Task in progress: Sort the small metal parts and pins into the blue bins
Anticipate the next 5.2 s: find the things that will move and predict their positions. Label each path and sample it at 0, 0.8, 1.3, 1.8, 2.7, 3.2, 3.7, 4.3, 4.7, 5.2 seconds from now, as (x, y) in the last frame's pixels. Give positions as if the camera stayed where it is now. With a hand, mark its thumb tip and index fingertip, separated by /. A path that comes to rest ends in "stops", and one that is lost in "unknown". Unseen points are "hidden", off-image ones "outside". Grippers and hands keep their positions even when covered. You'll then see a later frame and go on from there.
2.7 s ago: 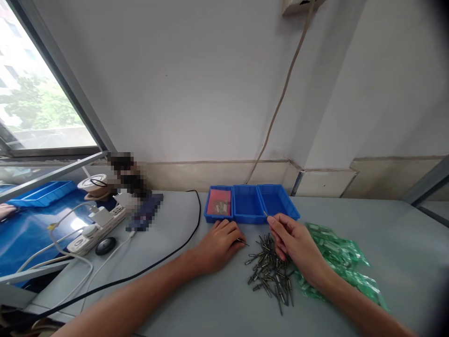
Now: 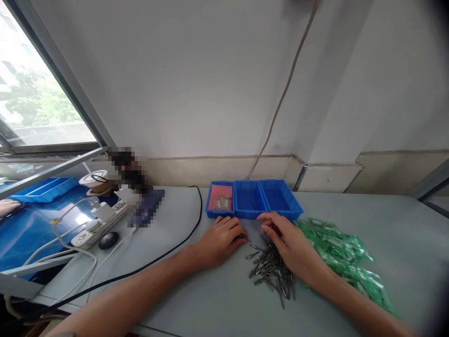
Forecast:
small metal pin: (265, 223) (261, 219) (265, 214) stops
left hand: (246, 239)/(244, 240) (247, 241)/(245, 241) (247, 241)/(246, 241) (246, 241)/(246, 240) (247, 240)/(247, 239) (244, 235)/(246, 234) stops
right hand: (265, 224)/(258, 223) (267, 219)/(268, 224) (269, 216)/(263, 215) (267, 216)/(267, 217) (265, 219)/(268, 221) stops

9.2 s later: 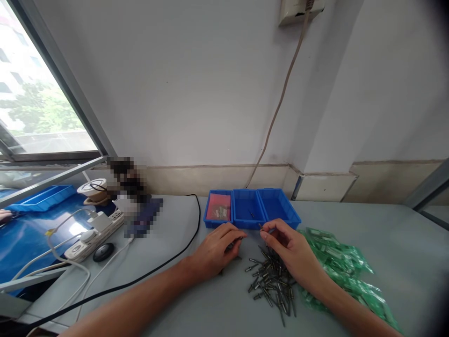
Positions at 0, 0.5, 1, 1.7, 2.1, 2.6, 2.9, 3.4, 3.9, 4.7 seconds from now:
left hand: (239, 242)/(248, 237) (240, 243)/(245, 241) (247, 251)/(242, 248) (249, 255)/(239, 250) (250, 255)/(240, 250) (250, 256)/(240, 251) (249, 255)/(240, 250) (248, 253)/(243, 249) stops

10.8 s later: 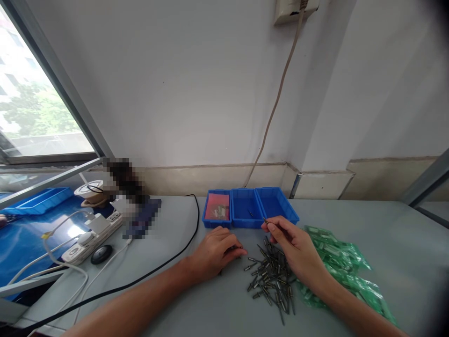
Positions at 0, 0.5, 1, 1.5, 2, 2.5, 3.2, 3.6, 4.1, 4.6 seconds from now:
left hand: (246, 253)/(239, 252) (246, 254)/(239, 253) (247, 255)/(239, 252) (246, 253)/(240, 251) (244, 249)/(241, 248) (241, 245)/(241, 247) (242, 246)/(242, 247) (242, 247)/(243, 245) (242, 246)/(247, 240) (243, 247)/(246, 244)

